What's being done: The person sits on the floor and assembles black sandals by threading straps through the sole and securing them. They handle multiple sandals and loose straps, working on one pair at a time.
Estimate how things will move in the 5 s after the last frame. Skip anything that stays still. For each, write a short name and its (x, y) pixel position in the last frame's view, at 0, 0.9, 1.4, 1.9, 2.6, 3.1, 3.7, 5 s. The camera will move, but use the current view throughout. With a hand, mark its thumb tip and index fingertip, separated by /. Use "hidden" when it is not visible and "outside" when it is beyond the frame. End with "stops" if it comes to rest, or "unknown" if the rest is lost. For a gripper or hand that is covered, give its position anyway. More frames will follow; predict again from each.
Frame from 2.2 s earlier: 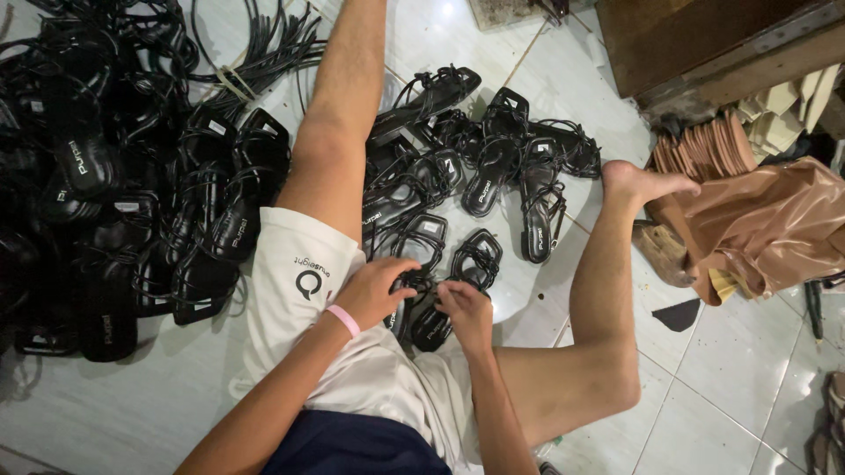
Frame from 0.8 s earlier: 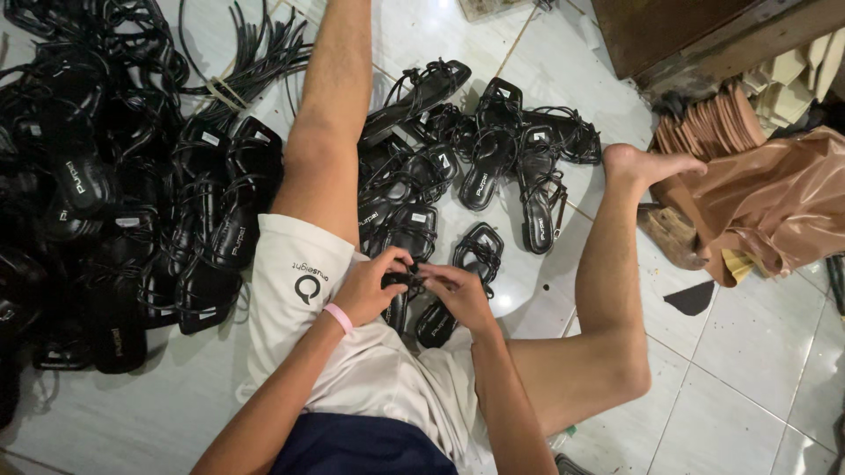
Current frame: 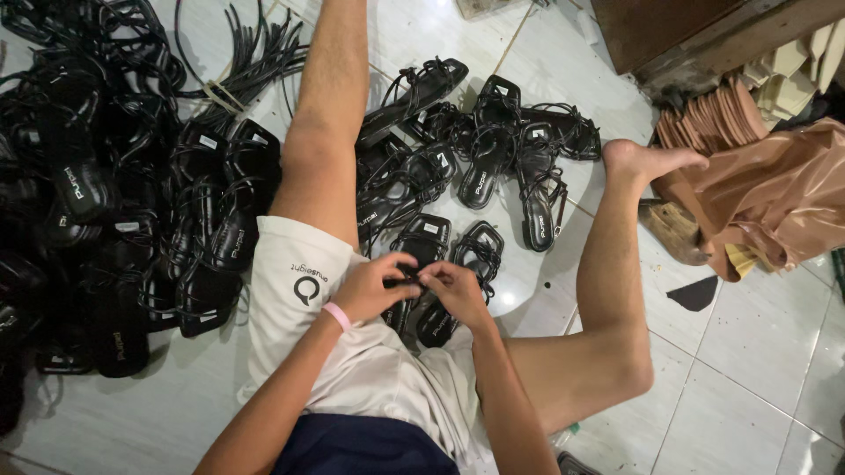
left hand: (416, 291)/(412, 267) (411, 271)/(398, 270) (407, 273)/(396, 274) (414, 272)/(401, 276) (415, 271)/(404, 273) (424, 295)/(424, 279) (407, 266)/(410, 261) (418, 289)/(418, 272)
right hand: (424, 278)/(423, 276) (409, 282)/(412, 276) (409, 289)/(417, 284) (410, 288)/(417, 282) (415, 298)/(420, 284) (431, 297)/(429, 287) (424, 300)/(426, 296) (429, 284)/(427, 280)

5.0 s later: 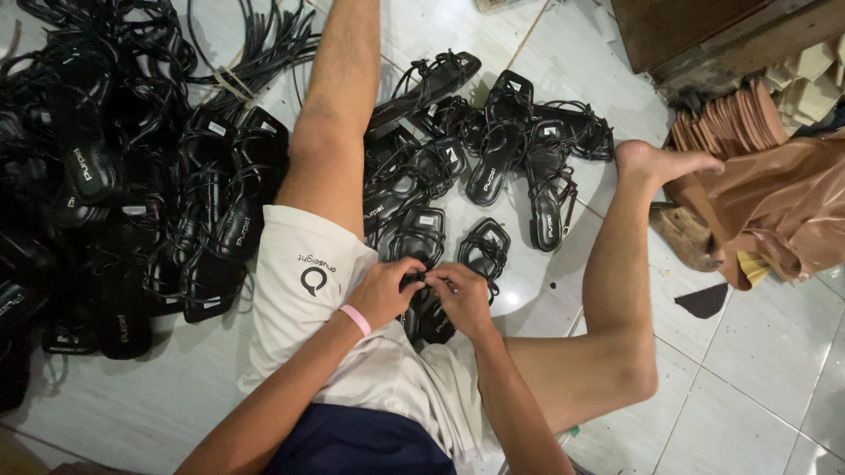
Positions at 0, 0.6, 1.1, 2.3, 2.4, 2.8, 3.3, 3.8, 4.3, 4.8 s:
thin black strap: hidden hidden hidden hidden hidden hidden hidden hidden (418, 278) (388, 231)
left hand: (422, 284)/(423, 268) (409, 289)/(417, 262) (411, 296)/(420, 262) (404, 302)/(414, 263) (403, 301)/(417, 270) (403, 295)/(414, 277) (400, 298)/(413, 255) (400, 298)/(411, 253) (392, 291)/(409, 251) (378, 210)/(378, 201)
right hand: (434, 280)/(431, 275) (436, 281)/(432, 271) (433, 276)/(432, 270) (432, 295)/(431, 283) (432, 296)/(432, 281) (429, 298)/(431, 282) (430, 303)/(438, 276) (430, 303)/(435, 285) (431, 303)/(438, 279) (447, 277)/(448, 265)

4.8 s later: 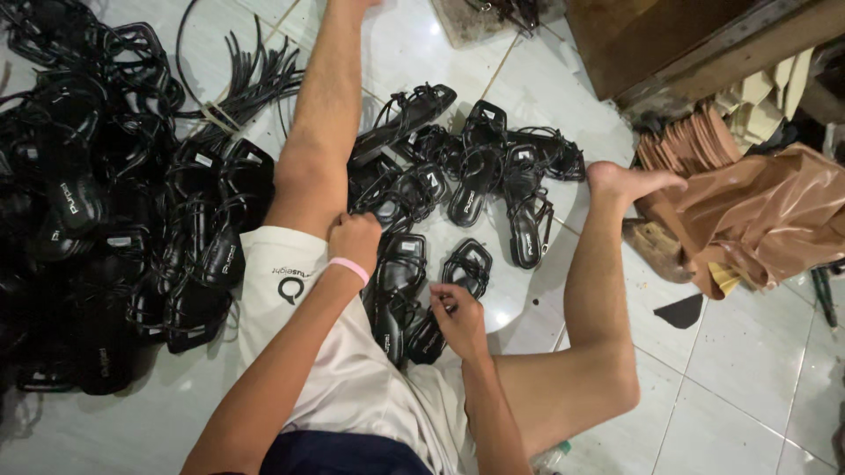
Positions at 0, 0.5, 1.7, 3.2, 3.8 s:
thin black strap: (374, 255) (363, 241) (432, 254) (412, 241) (411, 241)
left hand: (364, 234)/(363, 226) (355, 209)/(354, 202) (391, 238)/(390, 233) (391, 267)/(409, 258) (403, 272)/(416, 265)
right hand: (433, 298)/(434, 286) (449, 284)/(447, 278) (495, 243)/(481, 223) (416, 235)/(416, 234) (414, 239)/(413, 235)

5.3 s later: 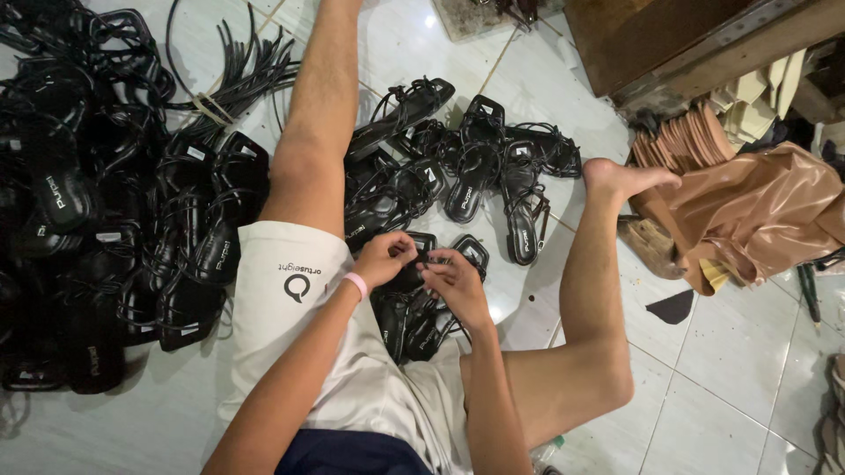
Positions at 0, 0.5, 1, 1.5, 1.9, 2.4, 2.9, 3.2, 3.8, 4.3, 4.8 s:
thin black strap: (420, 261) (420, 271) (428, 264) (429, 262) (426, 268) (417, 266) (398, 268) (397, 266) (401, 258) stops
right hand: (426, 275)/(430, 257) (424, 314)/(423, 306) (465, 288)/(444, 296) (452, 280)/(430, 289) (452, 314)/(440, 319) (423, 286)/(424, 278) (393, 286)/(392, 290) (389, 283)/(387, 284) (390, 280)/(389, 279) stops

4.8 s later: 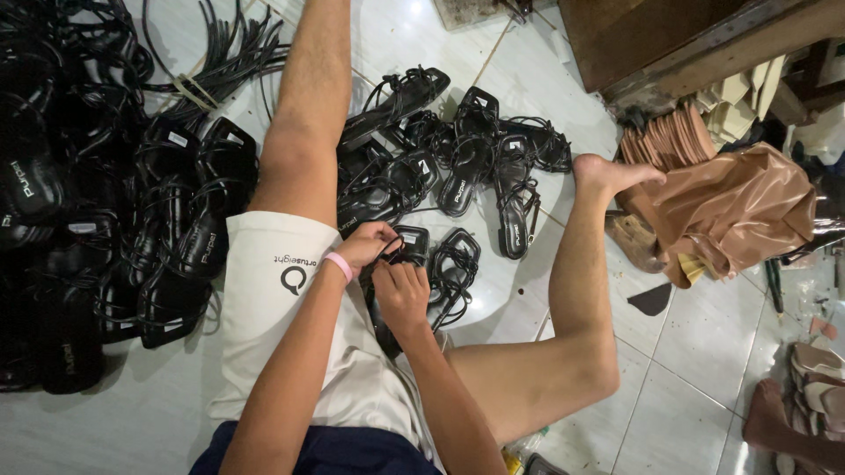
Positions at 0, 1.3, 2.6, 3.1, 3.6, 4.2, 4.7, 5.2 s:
black strappy sandal: (444, 285) (444, 285) (452, 310) stops
thin black strap: (393, 247) (401, 247) (426, 273) (418, 262) (413, 264) (406, 256) (413, 258) (411, 261)
left hand: (407, 242)/(403, 239) (412, 245)/(407, 245) (400, 247)/(405, 245) (394, 248)/(400, 243) (388, 243)/(393, 239) stops
right hand: (380, 268)/(379, 274) (395, 271)/(398, 262) (458, 297)/(454, 298) (422, 257)/(413, 251) (426, 271)/(420, 266) (395, 263)/(398, 239) (408, 259)/(418, 242) (413, 268)/(414, 269)

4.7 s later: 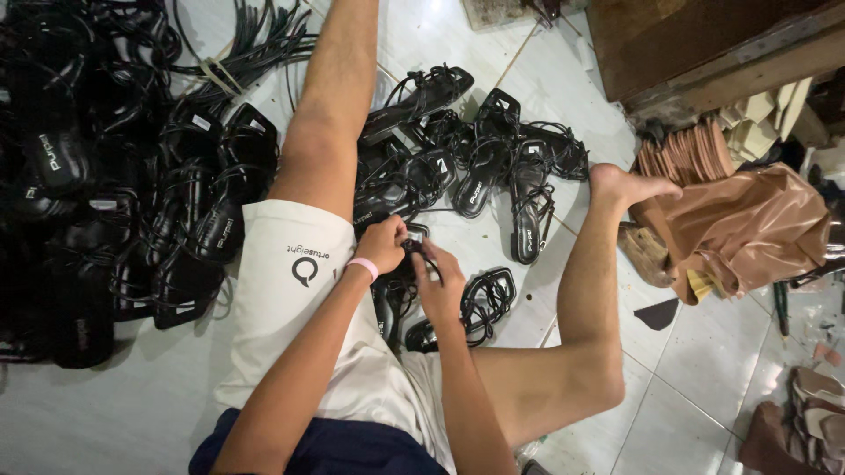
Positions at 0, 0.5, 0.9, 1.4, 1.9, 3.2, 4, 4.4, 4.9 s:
left hand: (398, 241)/(401, 234) (399, 239)/(400, 232) (402, 234)/(399, 233) (396, 233)/(404, 232) (392, 234)/(405, 225) (408, 261)/(419, 240) (397, 252)/(405, 217) (406, 236)/(399, 227) (408, 233)/(399, 236)
right hand: (417, 257)/(428, 240) (420, 266)/(422, 267) (425, 279)/(423, 278) (419, 263)/(427, 253) (401, 251)/(410, 233) (438, 259)/(434, 252) (403, 257)/(414, 239) (395, 252)/(411, 236) (398, 251)/(412, 240)

